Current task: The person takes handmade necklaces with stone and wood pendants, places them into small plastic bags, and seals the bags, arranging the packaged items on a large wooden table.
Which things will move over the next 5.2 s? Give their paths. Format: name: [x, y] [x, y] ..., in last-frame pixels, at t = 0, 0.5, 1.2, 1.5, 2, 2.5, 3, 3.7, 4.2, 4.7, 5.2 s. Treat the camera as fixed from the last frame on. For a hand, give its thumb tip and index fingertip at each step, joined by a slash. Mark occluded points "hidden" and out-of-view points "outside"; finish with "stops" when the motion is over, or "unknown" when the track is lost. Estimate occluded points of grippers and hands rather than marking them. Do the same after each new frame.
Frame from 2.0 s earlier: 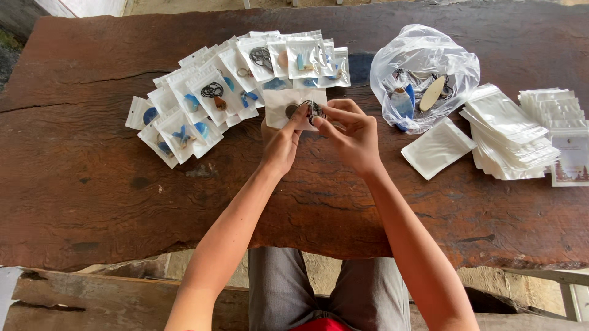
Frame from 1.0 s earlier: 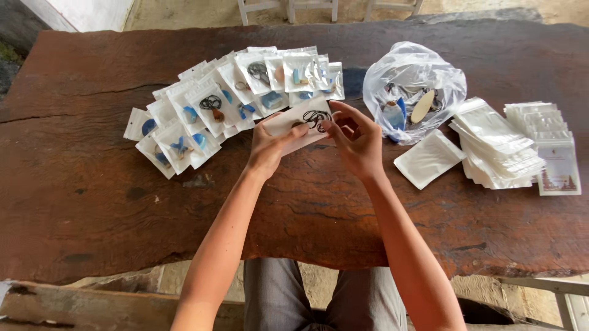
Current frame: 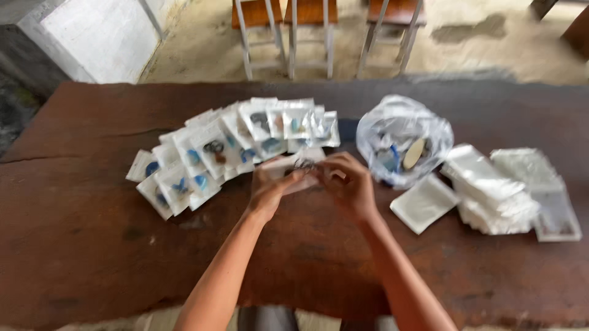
small pouch with round pendant on black cord: [294, 171] [300, 171] [301, 175] [302, 179] [304, 179] [307, 184] [306, 186] [308, 185] [306, 187] [306, 185] [304, 191]
left hand: [310, 168]/[299, 167] [313, 172]/[303, 174] [313, 184]/[301, 172] [313, 183]/[303, 172] [317, 185]/[308, 172] [318, 187]/[313, 179] [319, 191]/[316, 177] [315, 200]/[314, 179] [315, 198]/[316, 178] [317, 196]/[316, 178] [315, 202]/[310, 193]
right hand: [320, 168]/[317, 162] [315, 170]/[315, 164] [314, 177]/[316, 168] [313, 177]/[313, 169] [316, 176]/[314, 167] [316, 173]/[314, 164] [318, 173]/[315, 168] [319, 177]/[319, 170] [316, 181]/[318, 177] [318, 179]/[322, 174] [314, 183]/[319, 185]

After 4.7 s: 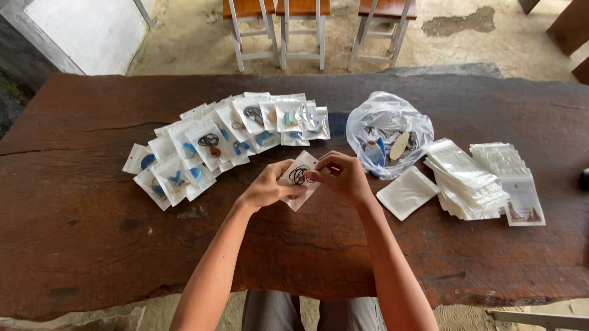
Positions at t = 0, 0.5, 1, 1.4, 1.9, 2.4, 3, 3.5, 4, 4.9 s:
small pouch with round pendant on black cord: [299, 180] [298, 186] [300, 187] [301, 188] [300, 188] [299, 189] [302, 185] [300, 186] [292, 172] [203, 127]
left hand: [309, 191]/[308, 174] [308, 196]/[303, 188] [311, 198]/[305, 194] [307, 171]/[306, 168] [304, 166]/[304, 168] [303, 165]/[303, 168] [305, 166]/[304, 169] [302, 168]/[301, 172] [282, 156]/[282, 158] [292, 179]/[290, 179]
right hand: [310, 175]/[314, 171] [307, 178]/[311, 180] [308, 177]/[307, 177] [310, 177]/[310, 170] [312, 175]/[309, 176] [312, 176]/[309, 178] [310, 173]/[318, 154] [306, 173]/[315, 159] [300, 167]/[303, 169] [206, 137]/[208, 114]

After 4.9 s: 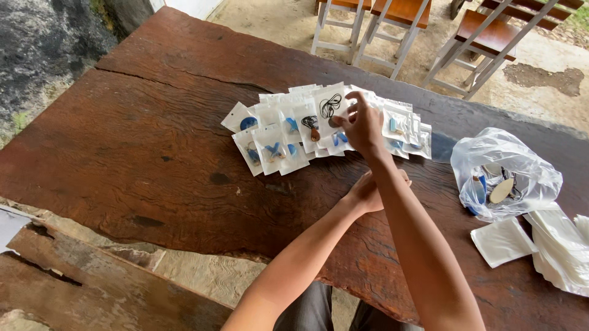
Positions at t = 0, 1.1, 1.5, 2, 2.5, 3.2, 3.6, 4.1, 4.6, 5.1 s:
small pouch with round pendant on black cord: [330, 109] [344, 119] stops
blue and wood surfboard-shaped pendant: [482, 185] [482, 185] [482, 185] [482, 185] [486, 185] [530, 198] [462, 191] [425, 190] [419, 208] [418, 208]
left hand: [401, 190]/[394, 188] [434, 187]/[420, 197] [437, 184]/[425, 196] [437, 185]/[424, 196] [440, 188]/[425, 199] [442, 188]/[426, 200] [449, 192]/[443, 173] [430, 175]/[420, 171] [427, 194]/[417, 188] [430, 206]/[420, 187]
right hand: [335, 121]/[346, 99] [489, 190]/[483, 188] [546, 196]/[536, 182] [544, 183]/[533, 180] [487, 193]/[494, 187] [565, 189]/[563, 183] [504, 203]/[499, 195] [453, 209]/[450, 207] [488, 240]/[481, 241] [528, 246]/[536, 245]

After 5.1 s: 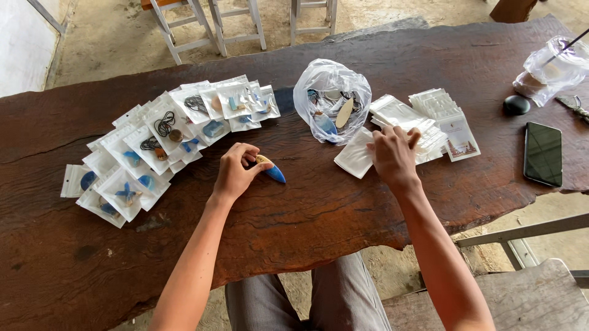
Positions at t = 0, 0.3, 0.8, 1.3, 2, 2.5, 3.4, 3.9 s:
small white zip pouch with clear front: [360, 153] [360, 153] [360, 152] [355, 137] [232, 141] [233, 143] [238, 146] [242, 144]
left hand: [270, 164]/[257, 152] [272, 164]/[260, 149] [272, 164]/[260, 149] [260, 152]/[256, 144] [255, 153]/[233, 134] [253, 148]/[244, 159] [254, 155]/[248, 164] [251, 155]/[244, 164]
right hand: [370, 147]/[376, 142] [370, 146]/[374, 140] [375, 139]/[376, 136] [375, 124]/[373, 124] [256, 146]/[253, 137] [248, 154]/[249, 147] [259, 160]/[257, 164] [256, 161]/[264, 164]

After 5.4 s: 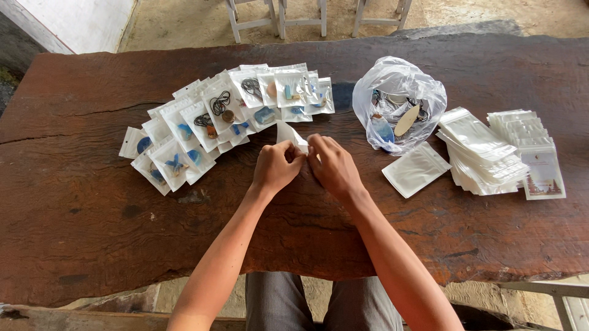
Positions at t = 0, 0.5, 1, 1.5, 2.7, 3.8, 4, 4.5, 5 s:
blue and wood surfboard-shaped pendant: [316, 169] [316, 169] [316, 169] [316, 169] [332, 131] [299, 154] [299, 153] [294, 149] [294, 149]
small white zip pouch with clear front: [292, 139] [292, 140] [295, 147] [296, 151] [291, 146] [296, 151] [295, 151] stops
left hand: [301, 151]/[296, 160] [312, 161]/[303, 141] [315, 160]/[307, 128] [315, 166]/[312, 133] [310, 158]/[295, 126] [316, 163]/[303, 130] [314, 161]/[300, 128] [312, 155]/[294, 125] [315, 160]/[296, 127]
right hand: [311, 150]/[312, 150] [317, 146]/[307, 151] [320, 149]/[304, 156] [314, 140]/[300, 169] [346, 115]/[351, 109] [313, 144]/[309, 139] [313, 137]/[305, 134] [312, 137]/[309, 137] [309, 140]/[303, 140]

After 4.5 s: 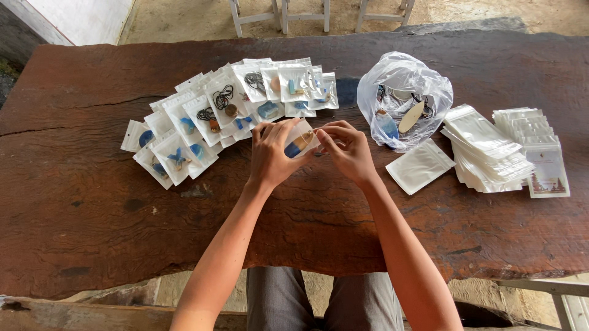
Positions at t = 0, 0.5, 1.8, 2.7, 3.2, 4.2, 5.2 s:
blue and wood surfboard-shaped pendant: [299, 144] [300, 145] [307, 147] [321, 146] [313, 158] [308, 162] [309, 163]
small white zip pouch with clear front: [296, 141] [299, 142] [307, 146] [318, 144] [310, 154] [306, 159] [309, 159]
left hand: [317, 151]/[299, 120] [320, 155]/[302, 122] [308, 136]/[303, 120] [314, 160]/[313, 150] [307, 139]/[312, 142] [305, 134]/[307, 136] [309, 137]/[307, 141]
right hand: [318, 133]/[314, 132] [315, 136]/[309, 135] [315, 137]/[315, 126] [326, 128]/[327, 118] [315, 138]/[315, 133] [314, 144]/[314, 139] [313, 144]/[324, 126]

